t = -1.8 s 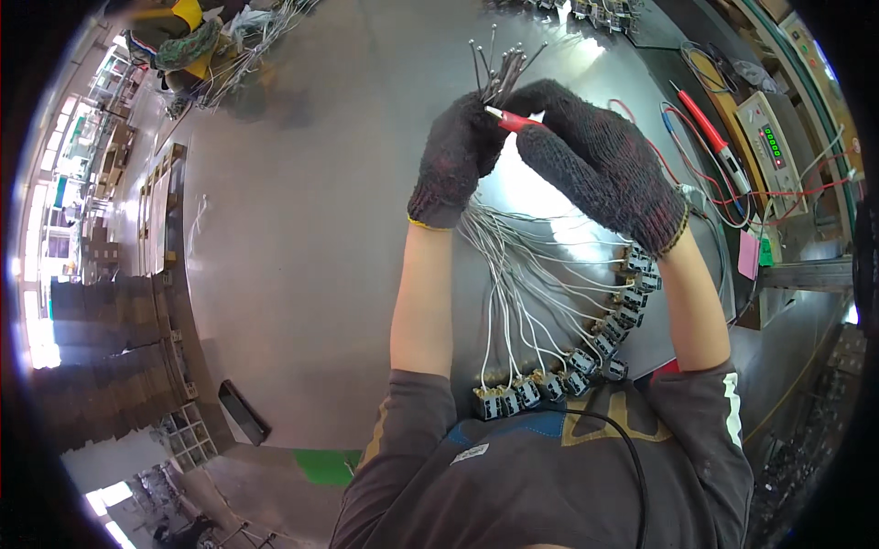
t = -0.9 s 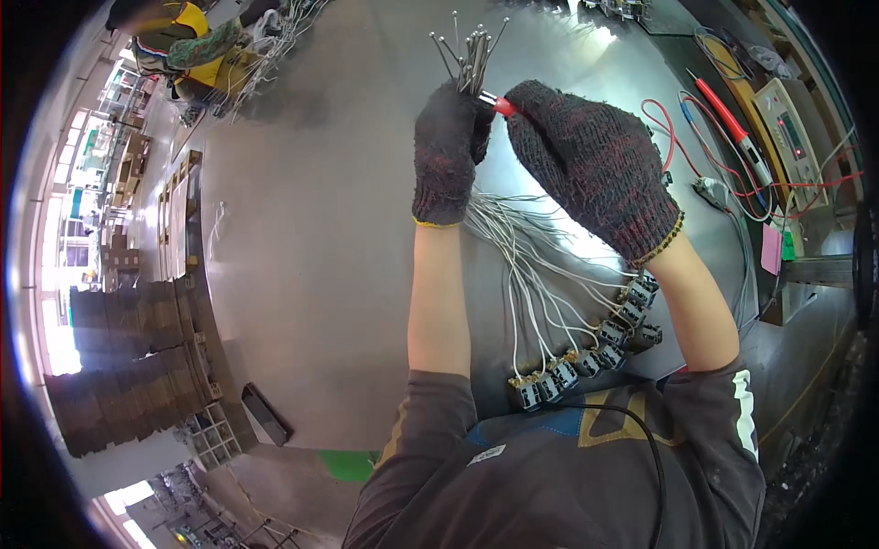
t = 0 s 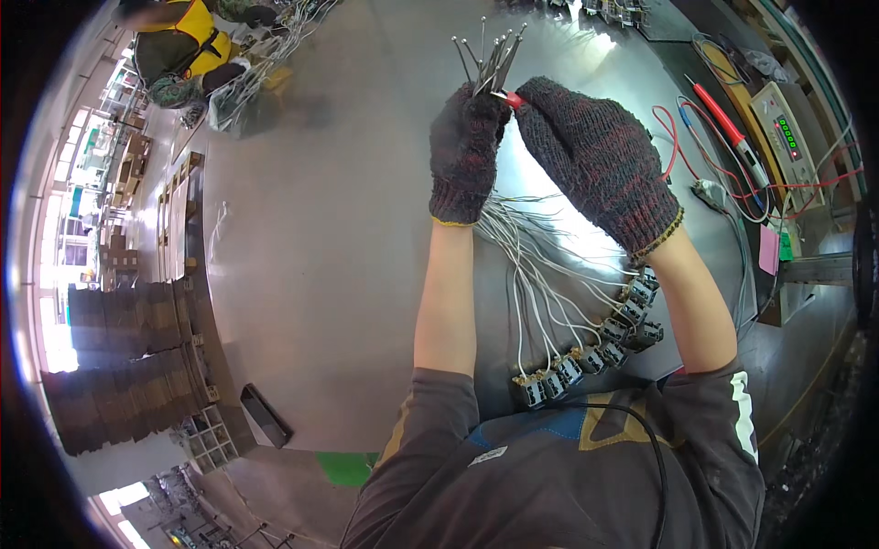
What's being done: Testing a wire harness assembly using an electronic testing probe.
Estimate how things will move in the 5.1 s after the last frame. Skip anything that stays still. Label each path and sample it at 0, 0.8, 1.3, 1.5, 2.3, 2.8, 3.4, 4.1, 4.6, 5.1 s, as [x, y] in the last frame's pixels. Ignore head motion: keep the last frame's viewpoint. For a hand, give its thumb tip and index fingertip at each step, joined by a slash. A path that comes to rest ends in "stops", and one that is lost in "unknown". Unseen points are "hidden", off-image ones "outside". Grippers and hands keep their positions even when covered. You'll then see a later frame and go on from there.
bundle of white wires with grey switches: [538, 261] [541, 265] [530, 260] [526, 230] [536, 242] [539, 240] [535, 229] stops
black and red test clip: [515, 102] [472, 96] [667, 110] [591, 98] [584, 114] stops
large red test probe with grey handle: [728, 126] [728, 126] [728, 126] [728, 126] [728, 126] [728, 126] [720, 115] [776, 185] [821, 285] [591, 414]
left hand: [483, 97]/[496, 99] [457, 96]/[487, 96] [469, 123]/[458, 93] [455, 102]/[427, 92] [495, 346]/[440, 334] [442, 337]/[389, 307] [508, 503]/[481, 484] outside [717, 438]/[737, 381] [623, 472]/[627, 397]
right hand: [523, 120]/[527, 99] [492, 108]/[508, 105] [565, 113]/[568, 85] [689, 155]/[677, 150] [637, 191]/[643, 168] [691, 206]/[702, 178] [731, 139]/[735, 129] unknown

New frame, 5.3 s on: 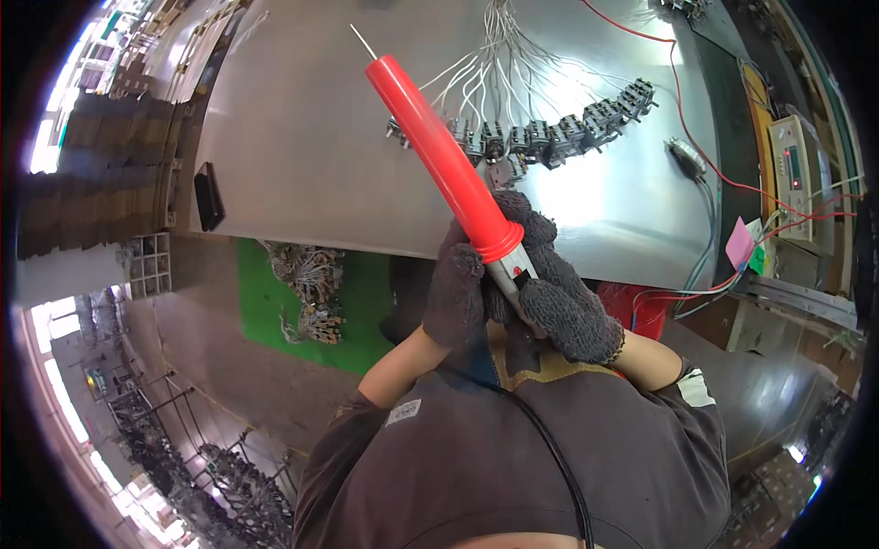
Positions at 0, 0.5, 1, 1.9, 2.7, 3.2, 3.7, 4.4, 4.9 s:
large red test probe with grey handle: [457, 183] [501, 148] [639, 191] [671, 157] [663, 164] [681, 174] [677, 172] [693, 163] [694, 158]
left hand: [469, 245]/[501, 198] [483, 193]/[543, 191] [595, 283]/[603, 278] [608, 284]/[629, 258] [582, 313]/[599, 308] [588, 312]/[603, 320] [616, 316]/[615, 318] [601, 327]/[598, 329] [614, 320]/[611, 329]
right hand: [509, 286]/[500, 281] [512, 266]/[496, 250] [635, 267]/[627, 240] [658, 227]/[638, 209] [640, 229]/[659, 215] [671, 232]/[653, 213] [666, 228]/[650, 213] [679, 214]/[660, 198] [676, 207]/[664, 191]

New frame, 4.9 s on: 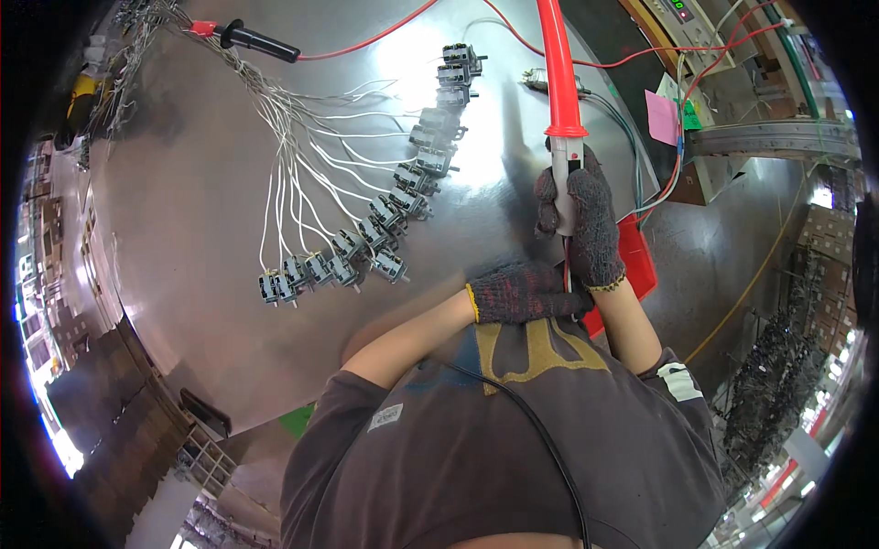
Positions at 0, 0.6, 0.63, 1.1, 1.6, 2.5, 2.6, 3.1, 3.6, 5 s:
large red test probe with grey handle: [562, 93] [571, 93] [571, 92] [658, 74] [628, 82] [589, 44] [589, 44] [590, 44] stops
left hand: [578, 307]/[582, 304] [576, 315]/[585, 306] [576, 316]/[586, 307] [575, 304]/[591, 252] [575, 309]/[589, 278] stops
right hand: [574, 168]/[551, 144] [577, 164]/[560, 136] [577, 162]/[560, 136] [666, 162]/[683, 115] [683, 134]/[675, 84] [663, 70]/[627, 22] [663, 69]/[627, 22] [663, 69]/[630, 22] [663, 73]/[632, 23] [666, 58]/[633, 15]

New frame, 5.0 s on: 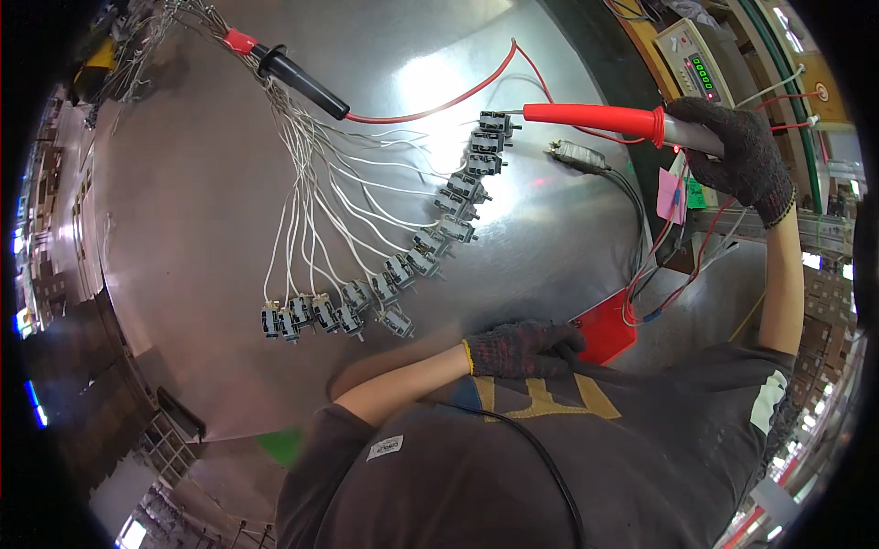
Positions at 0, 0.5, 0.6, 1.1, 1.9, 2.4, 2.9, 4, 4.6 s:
large red test probe with grey handle: [626, 121] [629, 123] [630, 120] [626, 121] [627, 142] [626, 145] [628, 164] [619, 175] [613, 178]
right hand: [691, 151]/[672, 106] [694, 152]/[673, 107] [695, 152]/[674, 106] [689, 153]/[671, 105] [692, 174]/[673, 123] [695, 176]/[673, 127] [698, 193]/[677, 148] [688, 206]/[673, 157] [686, 207]/[664, 159]

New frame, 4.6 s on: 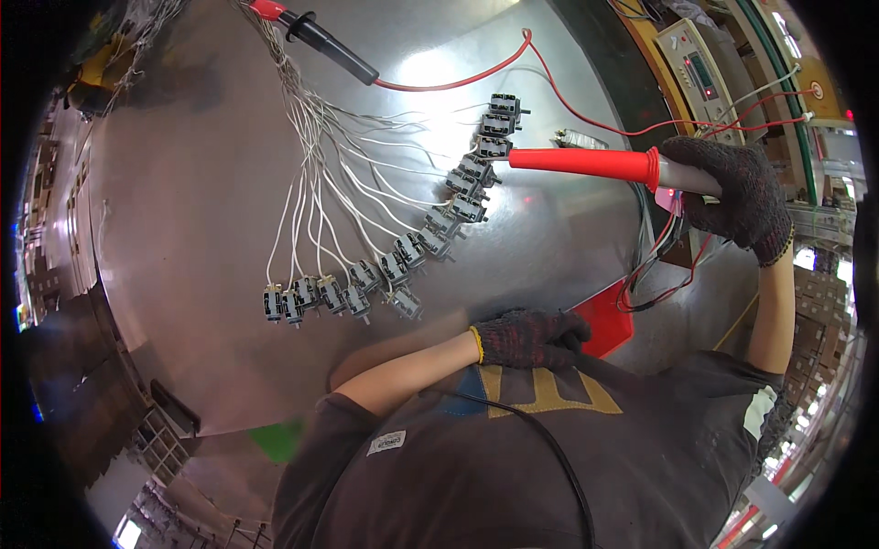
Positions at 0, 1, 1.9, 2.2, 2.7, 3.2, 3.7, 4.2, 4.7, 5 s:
large red test probe with grey handle: [619, 165] [625, 165] [610, 177] [622, 184] [621, 204] [620, 205] [625, 206] [604, 203] stops
right hand: [689, 194]/[669, 147] [693, 201]/[676, 148] [691, 207]/[664, 156] [696, 217]/[672, 165] [690, 245]/[673, 182] [692, 242]/[671, 184] [702, 239]/[679, 186] [693, 232]/[663, 181] [698, 231]/[666, 182] [701, 235]/[667, 186]

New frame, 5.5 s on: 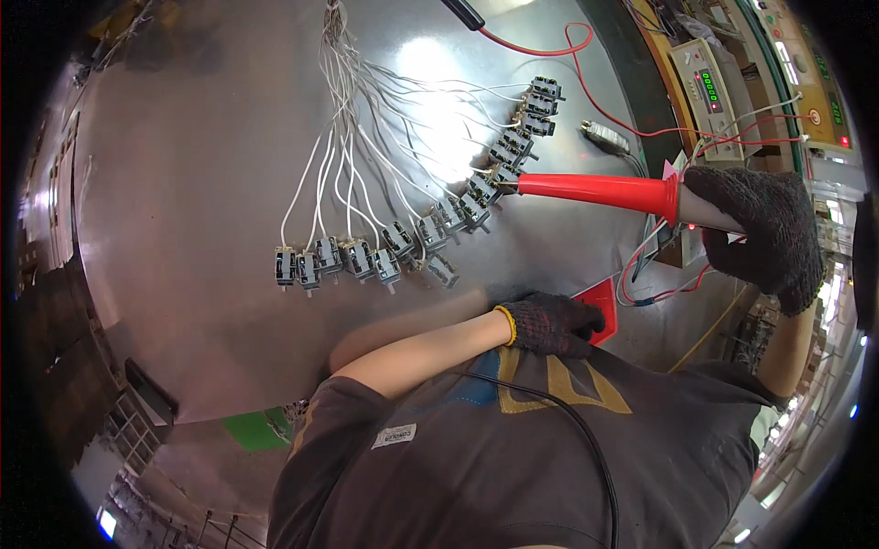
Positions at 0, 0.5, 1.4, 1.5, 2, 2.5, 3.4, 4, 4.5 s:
large red test probe with grey handle: [637, 194] [643, 203] [632, 210] [629, 211] [624, 214] [614, 214] [607, 229] [597, 229] [618, 239]
right hand: [722, 225]/[697, 179] [722, 237]/[701, 183] [717, 243]/[696, 197] [718, 244]/[694, 198] [713, 244]/[687, 193] [705, 243]/[681, 197] [709, 257]/[677, 209] [702, 256]/[664, 206] [708, 269]/[677, 221]

